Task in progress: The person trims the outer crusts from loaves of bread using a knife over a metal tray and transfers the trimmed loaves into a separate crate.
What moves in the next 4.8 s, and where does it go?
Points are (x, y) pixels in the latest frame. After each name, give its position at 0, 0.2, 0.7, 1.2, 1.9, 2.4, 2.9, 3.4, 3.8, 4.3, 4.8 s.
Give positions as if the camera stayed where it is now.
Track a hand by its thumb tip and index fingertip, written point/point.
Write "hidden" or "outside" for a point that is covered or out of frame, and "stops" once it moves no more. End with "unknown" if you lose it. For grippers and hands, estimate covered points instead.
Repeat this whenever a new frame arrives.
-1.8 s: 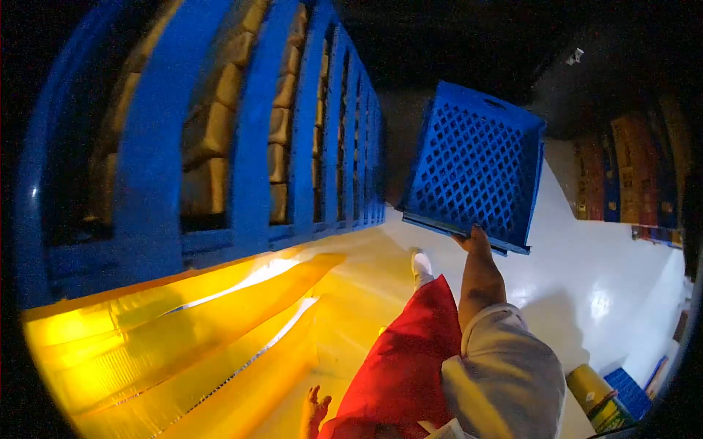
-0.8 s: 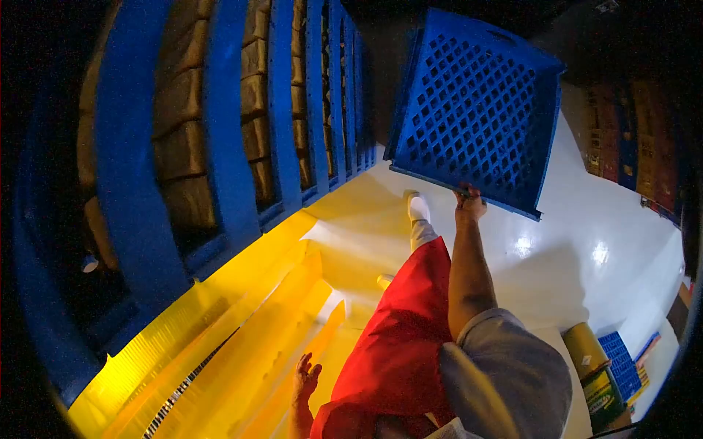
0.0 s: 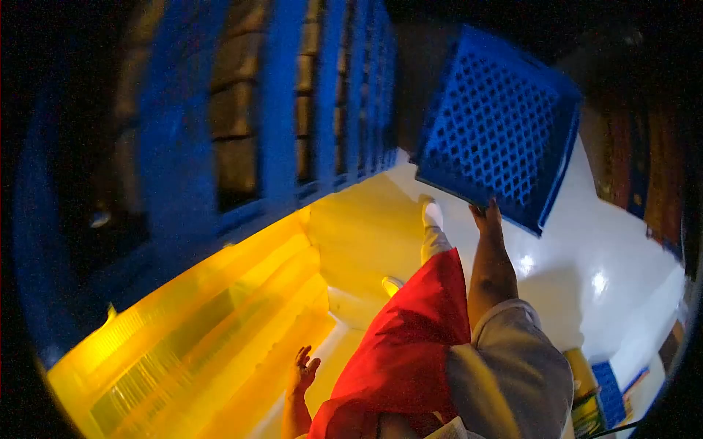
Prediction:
left hand: (318, 360)/(309, 348) (311, 354)/(294, 338) (119, 428)/(102, 399) unknown
right hand: (493, 193)/(488, 195) (439, 238)/(443, 229) (232, 306)/(229, 292) (134, 385)/(130, 375) (44, 309)/(41, 301) (62, 340)/(60, 342) (59, 290)/(58, 293) (98, 229)/(101, 230) (114, 242)/(116, 241) (114, 285)/(115, 287) (118, 285)/(119, 289)

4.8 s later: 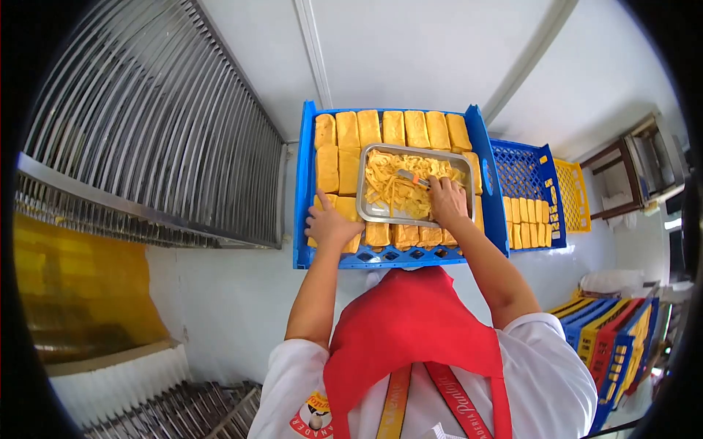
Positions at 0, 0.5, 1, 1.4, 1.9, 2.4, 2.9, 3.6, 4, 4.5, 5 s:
orange-handled knife: (426, 183) (463, 179) (486, 177) (485, 170) (475, 175) (467, 182) (468, 179) (465, 189) (477, 198) (467, 189) (478, 184)
pair of yellow bread loaves: (336, 223) (411, 201) (441, 195) (439, 193) (436, 185) (426, 172) (430, 164) (422, 163) (420, 170) (410, 163) (417, 165)
left hand: (361, 229)/(316, 191) (419, 241)/(378, 164) (441, 229)/(431, 152) (436, 226)/(434, 148) (433, 216)/(430, 147) (431, 198)/(411, 140) (436, 179)/(420, 143) (426, 178)/(427, 152) (423, 189)/(421, 156) (425, 187)/(381, 143) (426, 184)/(393, 141)
right hand: (434, 194)/(432, 179) (454, 171)/(445, 167) (459, 170)/(464, 179) (459, 166)/(461, 172) (455, 167)/(452, 178) (450, 167)/(448, 176) (452, 164)/(451, 175) (445, 169)/(447, 198) (457, 161)/(458, 190) (454, 169)/(449, 183) (457, 171)/(457, 182)

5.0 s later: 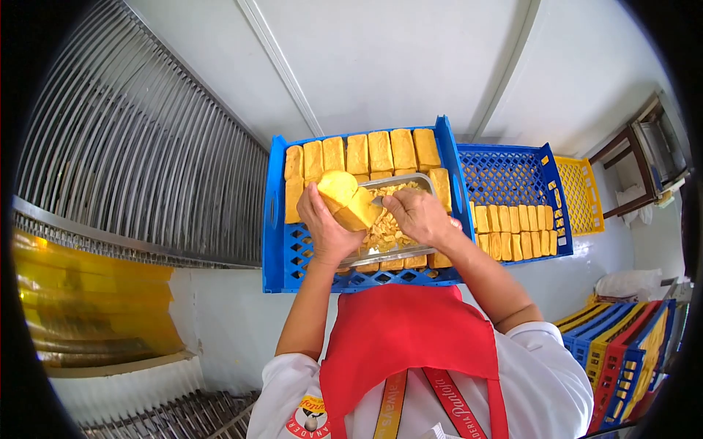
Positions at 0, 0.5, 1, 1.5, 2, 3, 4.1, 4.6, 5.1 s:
orange-handled knife: (414, 212) (417, 206) (415, 211) (419, 204) (411, 215) (410, 191) (405, 206) (409, 205) (411, 201)
pair of yellow bread loaves: (346, 200) (354, 201) (360, 201) (360, 199) (364, 204) (354, 211) (346, 191) (346, 194) (351, 194)
left hand: (363, 216)/(309, 183) (363, 222)/(322, 172) (366, 223)/(333, 169) (365, 223)/(332, 167) (365, 229)/(337, 169) (339, 179)/(366, 193) (344, 181)/(327, 190) (321, 174)/(346, 178) (322, 170)/(356, 175)
right hand: (385, 203)/(393, 212) (388, 202)/(398, 204) (385, 209)/(399, 213) (390, 201)/(405, 206) (381, 215)/(401, 226) (376, 200)/(388, 197) (358, 213)/(387, 206) (377, 199)/(395, 205) (376, 205)/(395, 202)

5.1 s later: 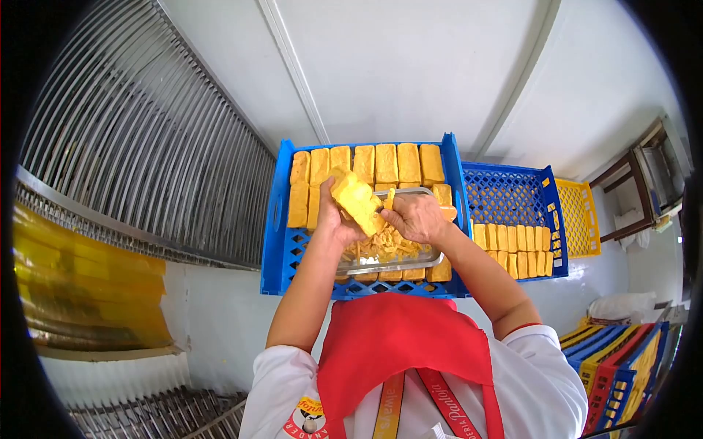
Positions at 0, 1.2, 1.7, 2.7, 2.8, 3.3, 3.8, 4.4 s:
orange-handled knife: (415, 213) (410, 217) (445, 237) (436, 238) (434, 238) (423, 252) (434, 239) (427, 240)
metal tray of crust trimmings: (384, 232) (384, 232) (375, 232) (381, 205) (384, 206) (395, 225) stops
pair of yellow bread loaves: (357, 202) (348, 204) (293, 212) (297, 254) stops
pair of yellow bread loaves: (378, 275) (378, 275) (378, 275) (346, 260) (346, 259) (345, 259) (387, 252) (388, 248)
left hand: (330, 176)/(364, 184) (320, 182)/(353, 183) (297, 208)/(264, 194) (370, 260)/(326, 227) (370, 264)/(331, 229) (351, 281)/(324, 213) (385, 283)/(368, 219) (387, 269)/(376, 215)
right hand: (381, 215)/(399, 213) (382, 211)/(401, 222) (411, 248)/(425, 236) (403, 245)/(415, 238) (405, 245)/(416, 237) (412, 265)/(417, 258) (407, 228)/(418, 235) (398, 232)/(412, 244)

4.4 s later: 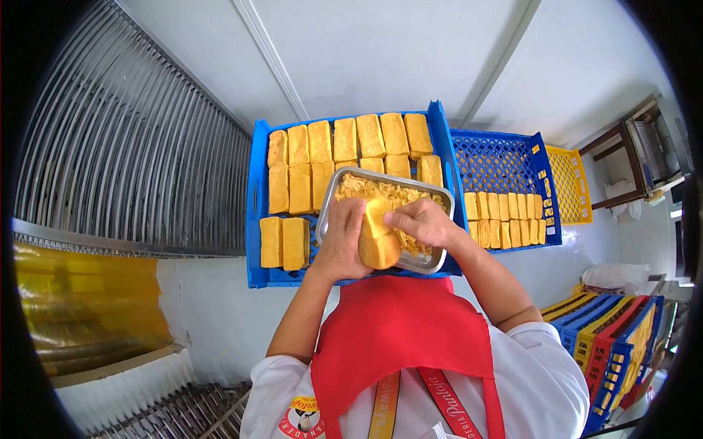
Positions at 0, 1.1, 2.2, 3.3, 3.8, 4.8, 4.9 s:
orange-handled knife: (420, 222) (425, 222) (422, 209) (431, 225) (413, 206) (423, 255) (424, 256)
metal tray of crust trimmings: (386, 218) (386, 218) (386, 218) (383, 227) (374, 179) (396, 216) (397, 217)
pair of yellow bread loaves: (378, 233) (353, 208) (359, 207) (298, 204) (333, 261) (332, 242) (332, 242)
left hand: (377, 254)/(361, 199) (366, 228)/(324, 177) (340, 185)/(363, 187) (290, 196)/(285, 179) (351, 253)/(316, 226) (310, 197)/(275, 166) (308, 197)/(272, 166)
right hand: (388, 216)/(403, 226) (395, 208)/(406, 225) (378, 227)/(405, 220) (388, 244)/(403, 224) (390, 216)/(396, 210) (404, 265)/(404, 258) (402, 267)/(403, 259)

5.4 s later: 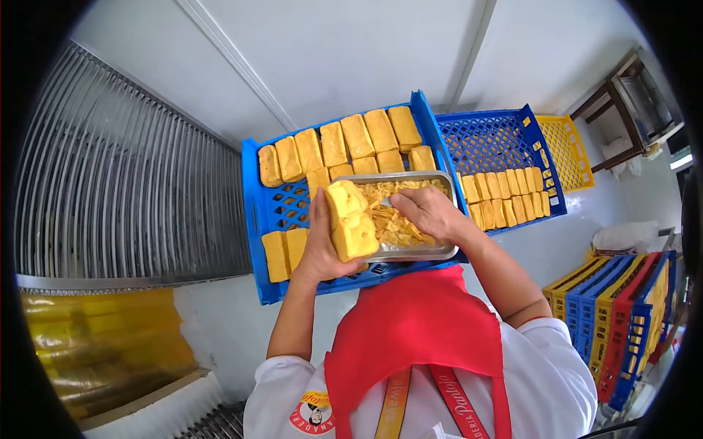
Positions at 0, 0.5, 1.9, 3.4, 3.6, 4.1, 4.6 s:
orange-handled knife: (423, 212) (418, 212) (418, 222) (422, 237) (420, 240) (428, 220) (411, 212)
pair of yellow bread loaves: (351, 221) (367, 238) (377, 230) (368, 226) (370, 225) (338, 223) (356, 233)
left hand: (361, 256)/(315, 188) (371, 259)/(343, 204) (382, 250)/(348, 198) (368, 257)/(340, 191) (369, 256)/(343, 191) (323, 213)/(346, 199) (342, 206)/(368, 207)
right hand: (394, 201)/(402, 209) (380, 208)/(394, 213) (378, 235)/(404, 230) (393, 233)/(402, 237) (387, 239)/(401, 246) (401, 216)/(410, 217) (374, 232)/(386, 222)

